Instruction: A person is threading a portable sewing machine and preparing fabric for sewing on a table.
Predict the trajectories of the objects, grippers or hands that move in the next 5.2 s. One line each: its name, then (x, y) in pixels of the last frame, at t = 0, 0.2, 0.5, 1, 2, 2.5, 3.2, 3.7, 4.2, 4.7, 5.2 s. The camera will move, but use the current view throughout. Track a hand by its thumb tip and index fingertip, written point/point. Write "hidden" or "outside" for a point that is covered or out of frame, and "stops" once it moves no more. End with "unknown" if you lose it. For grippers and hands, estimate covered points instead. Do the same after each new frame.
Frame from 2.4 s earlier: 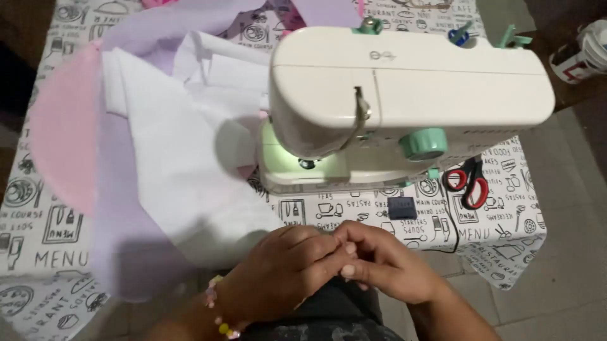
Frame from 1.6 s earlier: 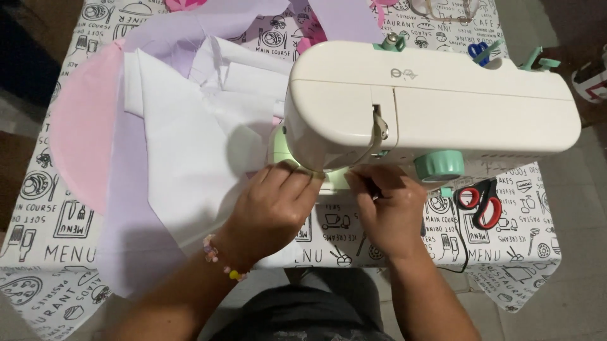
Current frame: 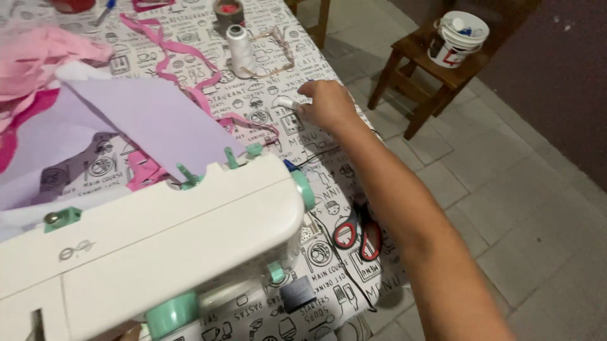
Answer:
small white thread spool: (287, 103) (294, 110) (292, 124) (308, 101) outside (105, 192) (187, 120) (202, 155) hidden hidden hidden
right hand: (305, 108)/(302, 94) (308, 104)/(299, 100) (304, 130)/(301, 125) (317, 116)/(312, 109) outside/(243, 316) (233, 263)/(227, 256) (251, 207)/(240, 202) (245, 204)/(234, 200) (181, 221)/(191, 215) (154, 249)/(165, 230) (158, 253)/(139, 206)

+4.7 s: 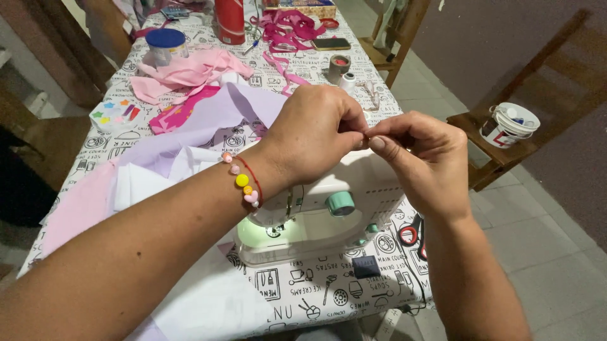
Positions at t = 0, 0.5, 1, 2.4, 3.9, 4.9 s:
left hand: (365, 139)/(367, 139) (368, 134)/(364, 139) (359, 128)/(356, 128) (308, 129)/(289, 138) (294, 175)/(289, 153) (278, 152)/(277, 143)
right hand: (369, 138)/(372, 132) (367, 142)/(355, 123) (368, 141)/(368, 107) (314, 137)/(320, 133) (308, 142)/(304, 134) (310, 141)/(305, 137)

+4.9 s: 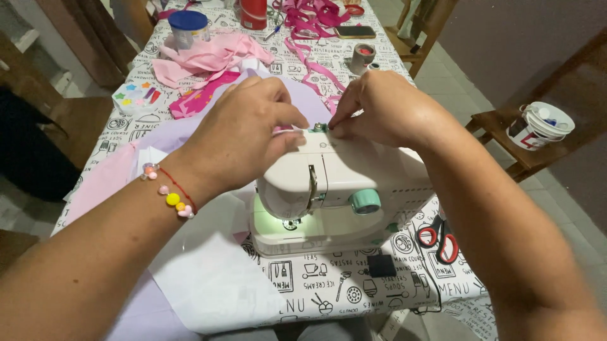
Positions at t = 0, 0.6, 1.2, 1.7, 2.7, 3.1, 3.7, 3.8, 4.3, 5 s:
left hand: (303, 143)/(302, 134) (307, 174)/(315, 142) (305, 149)/(296, 140) (298, 127)/(298, 132) (297, 122)/(302, 124) (311, 99)/(307, 110) (273, 118)/(268, 126) (272, 120)/(268, 127) (302, 156)/(292, 161) (334, 226)/(329, 225)
right hand: (336, 134)/(331, 129) (346, 147)/(340, 130) (376, 148)/(370, 127) (343, 133)/(340, 131) (341, 134)/(338, 135) (342, 135)/(339, 135) (348, 135)/(339, 139) (348, 136)/(337, 139) (348, 142)/(328, 132) (366, 155)/(353, 131)

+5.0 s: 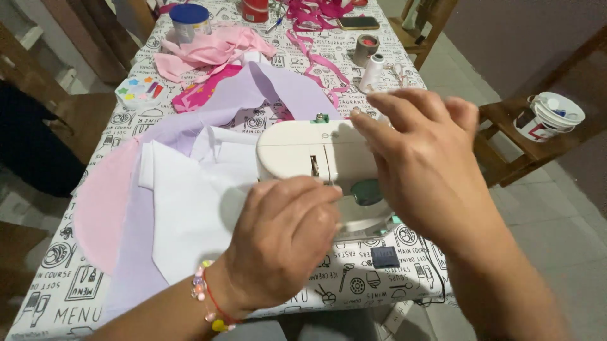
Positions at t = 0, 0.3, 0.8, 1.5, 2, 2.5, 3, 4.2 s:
left hand: (333, 216)/(329, 215) (338, 270)/(336, 265) (331, 297)/(325, 302) (314, 285)/(314, 284) (269, 290)/(280, 281) (304, 268)/(317, 262) (311, 218)/(324, 216) (314, 188)/(307, 202)
right hand: (366, 146)/(354, 121) (344, 239)/(346, 222) (323, 223)/(328, 214) (316, 223)/(318, 217) (292, 252)/(292, 235) (310, 308)/(311, 300) (329, 237)/(330, 219) (328, 190)/(325, 190)

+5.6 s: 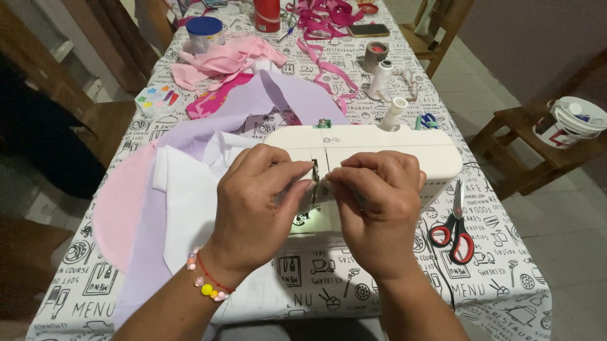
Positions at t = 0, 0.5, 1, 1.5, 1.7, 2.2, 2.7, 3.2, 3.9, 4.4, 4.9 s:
left hand: (306, 178)/(308, 166) (306, 178)/(309, 165) (304, 174)/(306, 177) (215, 199)/(222, 204) (246, 265)/(250, 268) (296, 277)/(310, 250) (326, 266)/(311, 222) (316, 256)/(300, 221) (299, 281)/(313, 270) (318, 311)/(324, 302) (272, 284)/(260, 249)
right hand: (331, 176)/(332, 175) (327, 175)/(329, 172) (323, 176)/(325, 165) (357, 225)/(354, 219) (317, 247)/(307, 229) (311, 224)/(314, 232) (323, 220)/(320, 224) (317, 211)/(326, 230) (309, 287)/(314, 291) (330, 312)/(331, 313) (442, 228)/(443, 227)

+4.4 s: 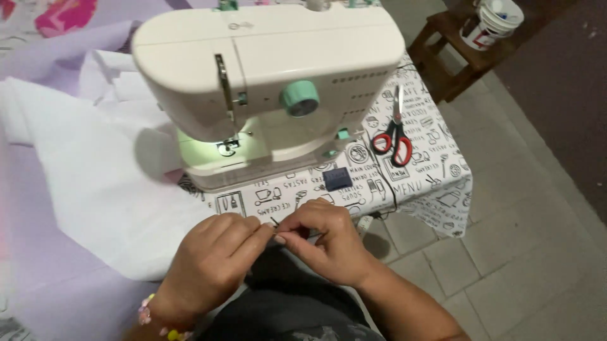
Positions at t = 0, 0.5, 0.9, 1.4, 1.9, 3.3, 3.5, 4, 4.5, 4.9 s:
red and black scissors: (395, 135) (395, 135) (396, 133) (436, 125) (324, 241) (374, 131) stops
left hand: (263, 238)/(269, 228) (208, 223)/(186, 189) (214, 225)/(219, 219) (252, 256)/(255, 250) (256, 269)/(258, 261) (241, 300)/(212, 278) (257, 286)/(220, 264) (257, 267)/(221, 249) (229, 195)/(231, 184) (212, 171)/(212, 169)
right hand: (277, 236)/(279, 237) (383, 133)/(384, 132) (393, 113)/(410, 108) (432, 95)/(421, 83) (293, 243)/(294, 242) (391, 166)/(383, 156) (288, 213)/(297, 196) (241, 194)/(242, 194) (228, 183)/(234, 189) (271, 123)/(269, 125)

